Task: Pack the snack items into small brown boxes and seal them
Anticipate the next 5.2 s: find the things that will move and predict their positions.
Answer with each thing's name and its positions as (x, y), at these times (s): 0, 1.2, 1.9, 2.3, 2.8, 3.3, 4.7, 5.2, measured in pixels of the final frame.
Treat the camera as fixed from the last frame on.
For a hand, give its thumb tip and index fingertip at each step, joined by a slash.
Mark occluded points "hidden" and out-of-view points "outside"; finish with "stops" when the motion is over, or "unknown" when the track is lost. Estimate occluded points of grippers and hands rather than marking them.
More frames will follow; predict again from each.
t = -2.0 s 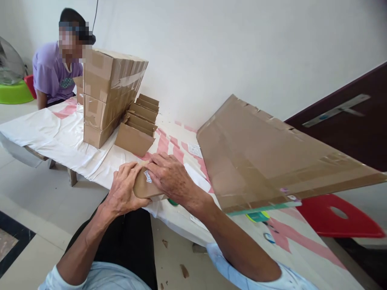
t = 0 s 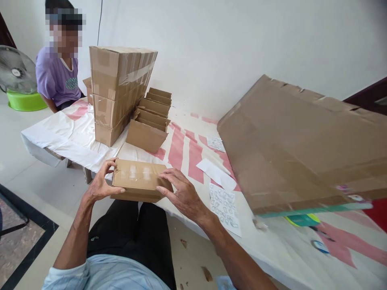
small brown cardboard box: (140, 180) (151, 182) (151, 184) (150, 181) (153, 178) (152, 177) (152, 180) (155, 182)
green utility knife: hidden (177, 172) (152, 171) (179, 172) (187, 183) hidden hidden (194, 197)
left hand: (125, 190)/(117, 169) (134, 195)/(131, 170) (136, 197)/(134, 170) (133, 193)/(132, 169) (131, 191)/(133, 156) (134, 190)/(133, 153) unknown
right hand: (159, 185)/(157, 180) (177, 173)/(171, 171) (152, 171)/(155, 173) (180, 169)/(184, 174) (186, 181)/(183, 181) (165, 182)/(163, 178) (171, 181)/(171, 181) (158, 188)/(154, 179)

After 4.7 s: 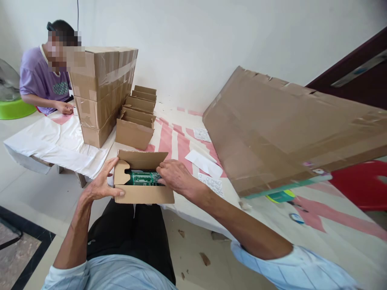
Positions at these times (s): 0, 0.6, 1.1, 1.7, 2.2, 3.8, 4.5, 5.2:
small brown cardboard box: (142, 178) (144, 180) (144, 178) (145, 170) (146, 173) (158, 180) (158, 180) (150, 172)
green snack canister: (144, 178) (140, 179) (140, 178) (147, 166) (164, 146) (162, 96) (205, 57) (123, 116)
right hand: (160, 177)/(161, 177) (149, 185)/(144, 177) (146, 185)/(138, 175) (154, 174)/(146, 154) (178, 145)/(167, 137) unknown

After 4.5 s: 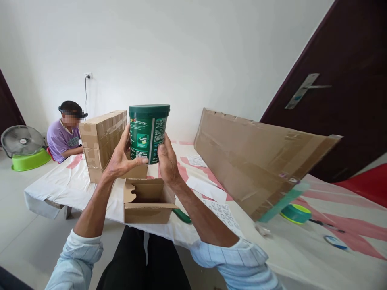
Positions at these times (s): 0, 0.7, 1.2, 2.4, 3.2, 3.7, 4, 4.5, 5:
small brown cardboard box: (149, 202) (151, 201) (157, 203) (159, 198) (160, 199) (139, 166) (134, 164) hidden hidden
green snack canister: (148, 134) (122, 158) (136, 170) (141, 154) (144, 149) stops
left hand: (149, 160)/(135, 121) (125, 172)/(116, 157) (136, 184)/(130, 171) (140, 165)/(133, 157) (137, 207)/(134, 189) (132, 192)/(128, 186) (139, 178)/(135, 181) unknown
right hand: (159, 143)/(156, 124) (163, 184)/(161, 184) (168, 184)/(167, 186) (185, 186)/(172, 181) (181, 200)/(180, 206) (152, 166)/(150, 166) (153, 170)/(153, 166) (180, 210)/(180, 207) (180, 208)/(181, 207)

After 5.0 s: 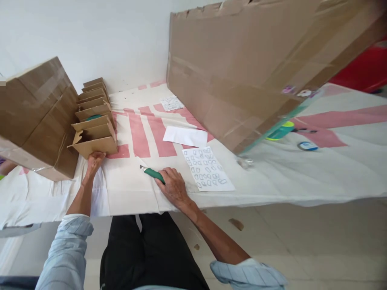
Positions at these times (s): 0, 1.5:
right hand: (158, 178)/(158, 176) (160, 195)/(159, 188)

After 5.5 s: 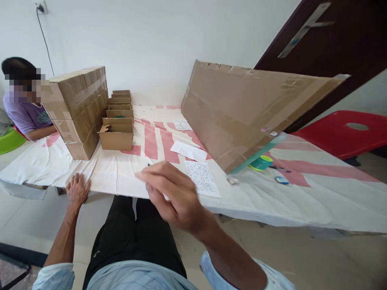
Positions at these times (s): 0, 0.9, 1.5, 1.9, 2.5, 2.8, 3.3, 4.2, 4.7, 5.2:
right hand: (148, 190)/(132, 182) (163, 178)/(161, 173) (165, 178)/(163, 172) (166, 177)/(164, 171) (163, 179)/(162, 173) (164, 179)/(162, 173) (164, 176)/(161, 170) (172, 199)/(169, 186) (202, 196)/(200, 187) (207, 195)/(204, 188)

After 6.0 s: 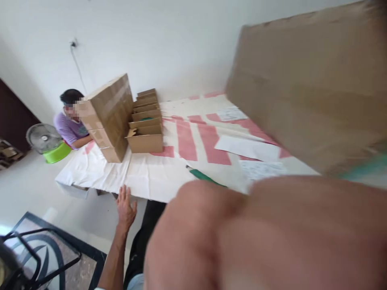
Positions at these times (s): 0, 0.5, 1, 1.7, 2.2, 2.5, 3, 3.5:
green utility knife: (201, 176) (201, 176) (201, 176) (201, 176) (201, 176) (199, 180) (191, 194) (174, 231)

